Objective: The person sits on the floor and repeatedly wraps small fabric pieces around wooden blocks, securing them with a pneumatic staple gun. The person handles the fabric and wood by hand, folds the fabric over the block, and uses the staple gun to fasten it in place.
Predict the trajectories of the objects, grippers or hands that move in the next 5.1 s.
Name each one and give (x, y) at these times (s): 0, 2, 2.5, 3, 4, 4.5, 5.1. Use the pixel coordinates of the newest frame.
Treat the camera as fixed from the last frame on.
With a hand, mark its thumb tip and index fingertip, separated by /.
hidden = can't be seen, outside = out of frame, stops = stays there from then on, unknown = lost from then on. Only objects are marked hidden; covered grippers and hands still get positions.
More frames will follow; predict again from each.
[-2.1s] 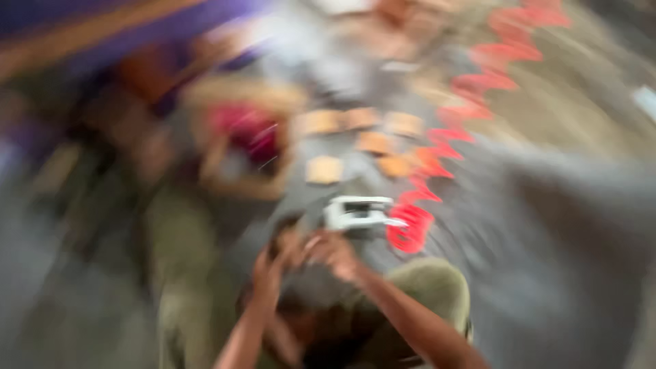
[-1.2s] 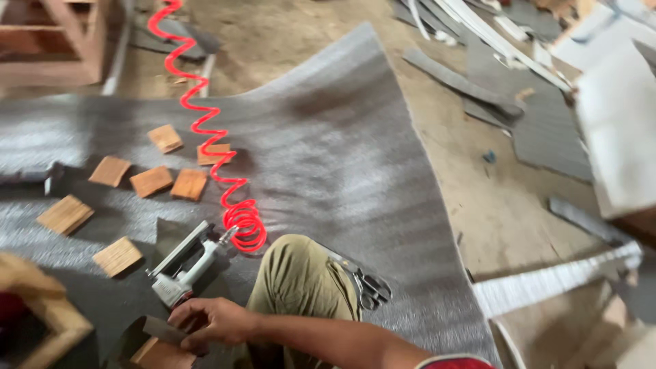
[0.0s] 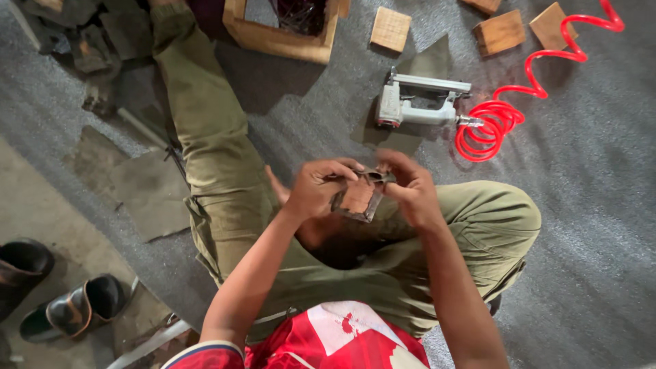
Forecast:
pneumatic staple gun: (418, 103) (418, 103) (418, 103) (418, 103) (418, 103) (418, 93) (374, 89)
red coiled air hose: (533, 84) (533, 84) (533, 84) (533, 84) (533, 84) (533, 84) (517, 99)
fabric-wrapped wooden block: (359, 195) hidden hidden hidden (354, 201) (333, 126) (343, 120)
right hand: (383, 190)/(378, 163) (356, 183)/(357, 187) (351, 169)/(353, 155) (347, 163)/(345, 144) (367, 181)/(347, 149) (402, 124)/(414, 77) (375, 74)/(382, 91)

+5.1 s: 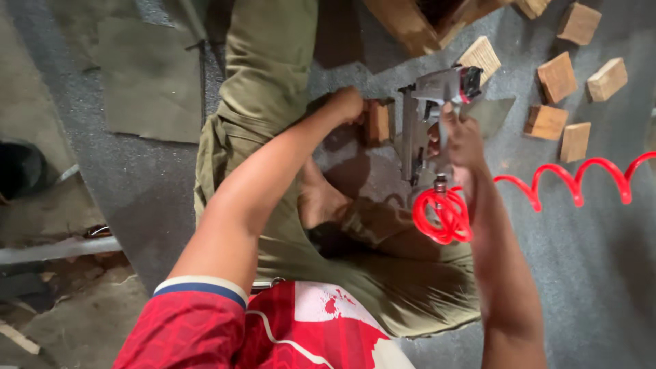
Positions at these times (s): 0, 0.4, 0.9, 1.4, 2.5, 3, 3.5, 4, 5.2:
pneumatic staple gun: (436, 118) (423, 127) (421, 124) (417, 124) (408, 118) (402, 119) (404, 121) (477, 146) (479, 198)
red coiled air hose: (523, 190) (518, 187) (517, 187) (511, 182) (504, 176) (491, 178) (496, 177) (546, 201) (536, 210)
fabric-wrapped wooden block: (378, 121) (379, 123) (379, 120) (380, 123) (376, 122) (373, 125) (376, 121) (375, 113) (148, 15)
left hand: (379, 106)/(366, 116) (388, 104)/(366, 123) (383, 104)/(368, 111) (381, 114)/(373, 116) (378, 110)/(379, 91) (377, 112)/(375, 93) (375, 108)/(374, 82) (385, 139)/(387, 88) (168, 28)/(148, 3)
right hand: (447, 107)/(437, 123) (433, 108)/(420, 135) (428, 101)/(416, 125) (427, 106)/(416, 133) (424, 102)/(414, 129) (417, 105)/(406, 130) (415, 107)/(408, 129) (455, 151)/(474, 145) (488, 177)/(488, 174)

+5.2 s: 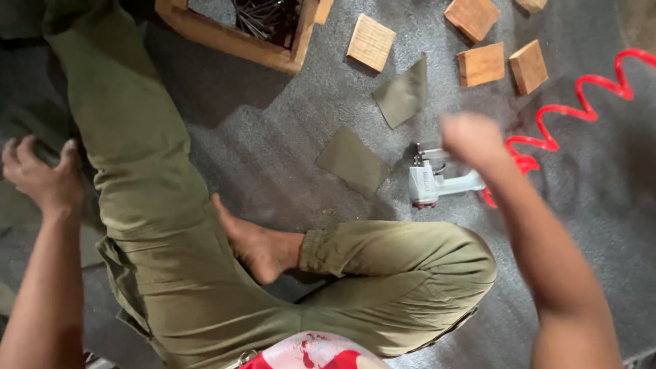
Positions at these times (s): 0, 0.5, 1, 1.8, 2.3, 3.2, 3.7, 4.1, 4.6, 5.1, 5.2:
fabric-wrapped wooden block: (43, 152) outside hidden hidden hidden hidden hidden hidden hidden hidden hidden
orange-brown wooden block: (481, 65) (447, 91) (401, 125) (406, 124) (412, 123) (414, 130) (399, 137) (322, 139) (336, 138) (271, 153) (268, 155)
olive fabric piece: outside outside outside outside outside (237, 170) (258, 129) (256, 127) (280, 138) (263, 138) (260, 140)
left hand: (69, 151)/(36, 141) outside outside outside outside (214, 152)/(214, 138) (286, 169)/(292, 154) (271, 157)/(262, 143) (261, 145)/(244, 138) (249, 130)/(240, 127) (248, 130)/(239, 125)
right hand: (455, 139)/(455, 134) (224, 184)/(182, 212) (359, 131)/(370, 101) (405, 136)/(423, 113) (407, 138)/(426, 112) (404, 142)/(420, 110) (385, 143)/(407, 109) (310, 128)/(334, 100) (352, 107)/(335, 113) (284, 138)/(287, 121) (280, 138)/(284, 121)

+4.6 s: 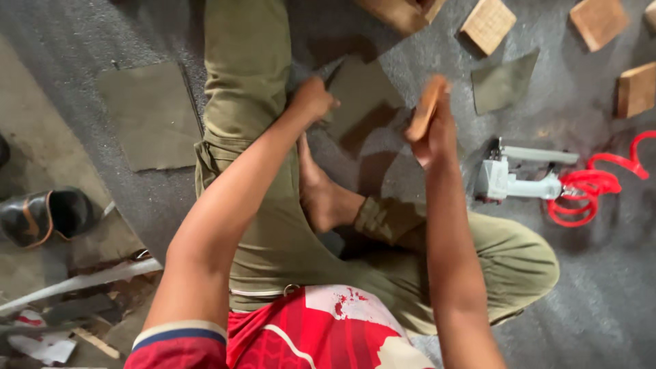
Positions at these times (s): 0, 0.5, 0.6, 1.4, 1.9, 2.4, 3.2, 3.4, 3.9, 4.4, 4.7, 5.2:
pneumatic staple gun: (521, 174) (521, 174) (521, 174) (521, 174) (521, 174) (521, 153) (411, 95) (401, 98) (390, 109) (496, 119) (492, 128) (498, 130)
red coiled air hose: (605, 174) (605, 174) (605, 174) (605, 174) (605, 174) (638, 193) (558, 141) (545, 133) (546, 153) (595, 145) (621, 139) (621, 139)
orange-brown wooden block: (426, 109) (360, 106) (356, 107) (353, 107) (363, 104) (374, 95) (383, 95) (373, 98) (367, 104) (373, 97) (347, 112) (347, 134)
olive fabric piece: (361, 100) (348, 95) (345, 96) (362, 94) (371, 108) (374, 100) (367, 92) (357, 93) (354, 99) (382, 96) (359, 120) (353, 122)
left hand: (341, 103)/(325, 92) (336, 85)/(327, 80) (335, 84)/(327, 78) (344, 95)/(341, 92) (355, 124)/(353, 89) (364, 121)/(362, 91) (374, 133)/(372, 100) (373, 142)/(368, 112) (366, 159)/(364, 148) (376, 115)/(386, 102) (340, 99)/(372, 101) (330, 154)/(346, 121)
right hand: (446, 84)/(423, 88) (370, 99)/(375, 84) (367, 98)/(372, 84) (339, 129)/(371, 87) (524, 186)/(517, 153) (514, 167)/(522, 154) (409, 87)/(410, 99) (401, 91)/(403, 103) (388, 106)/(393, 114) (468, 137)/(489, 113) (470, 140)/(489, 114) (366, 119)/(372, 105)

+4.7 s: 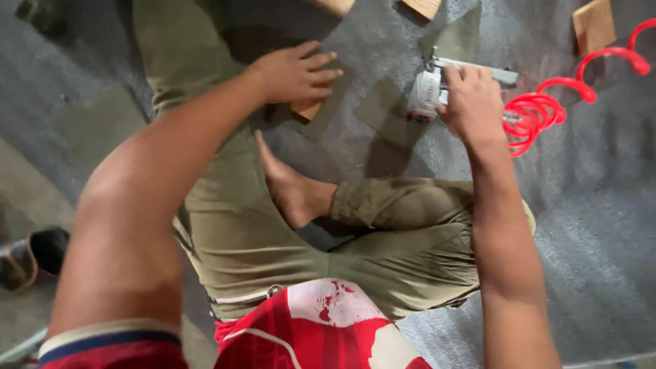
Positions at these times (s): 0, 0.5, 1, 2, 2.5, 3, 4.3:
pneumatic staple gun: (451, 90) (457, 91) (457, 91) (457, 91) (459, 90) (437, 87) (413, 85)
red coiled air hose: (564, 92) (564, 92) (564, 92) (564, 92) (564, 92) (606, 58) (535, 115)
orange-brown wooden block: (308, 103) (311, 124) (299, 121) hidden hidden (331, 115) (374, 84)
olive fabric piece: (320, 108) (313, 111) (299, 116) hidden hidden (338, 122) (360, 78)
left hand: (297, 91)/(330, 87) (299, 147)/(309, 112) (302, 114)/(304, 89) unknown
right hand: (433, 106)/(445, 76) (325, 105)/(329, 90) (315, 103)/(316, 98) (381, 120)/(408, 60) (442, 86)/(439, 66) (421, 90)/(423, 77) (410, 92)/(408, 96)

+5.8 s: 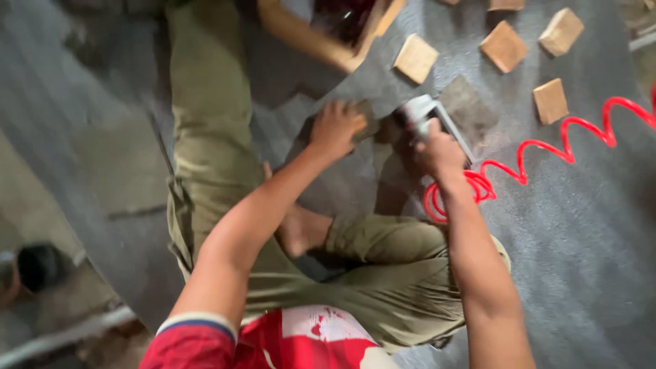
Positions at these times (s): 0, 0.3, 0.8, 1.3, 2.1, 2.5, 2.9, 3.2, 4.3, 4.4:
pneumatic staple gun: (433, 125) (441, 124) (462, 136) (462, 136) (462, 136) (462, 136) (462, 136) (462, 136) (377, 132) (372, 137)
red coiled air hose: (528, 159) (537, 137) (562, 137) (562, 137) (562, 137) (562, 137) (562, 137) (562, 137) (509, 170) (506, 170)
orange-brown wooden block: (358, 122) (331, 137) (387, 132) (382, 160) (389, 169) (391, 163) (404, 166) (385, 165) (364, 150) (365, 149)
olive fabric piece: (363, 119) (336, 132) (403, 119) (389, 141) (398, 153) (393, 160) (404, 162) (387, 153) (362, 161) (364, 162)
left hand: (350, 144)/(350, 109) (334, 132)/(326, 118) (371, 137)/(362, 109) (368, 159)/(377, 141) (371, 160)/(380, 144) (389, 162)/(387, 139) (400, 172)/(390, 147) (382, 159)/(375, 144) (353, 130)/(352, 150) (352, 136)/(353, 152)
right hand: (417, 140)/(432, 122) (403, 131)/(409, 115) (409, 146)/(425, 116) (407, 165)/(411, 148) (404, 168)/(414, 169) (401, 181)/(402, 186) (419, 179)/(433, 149) (399, 166)/(413, 124) (397, 139)/(398, 139) (391, 145)/(391, 145)

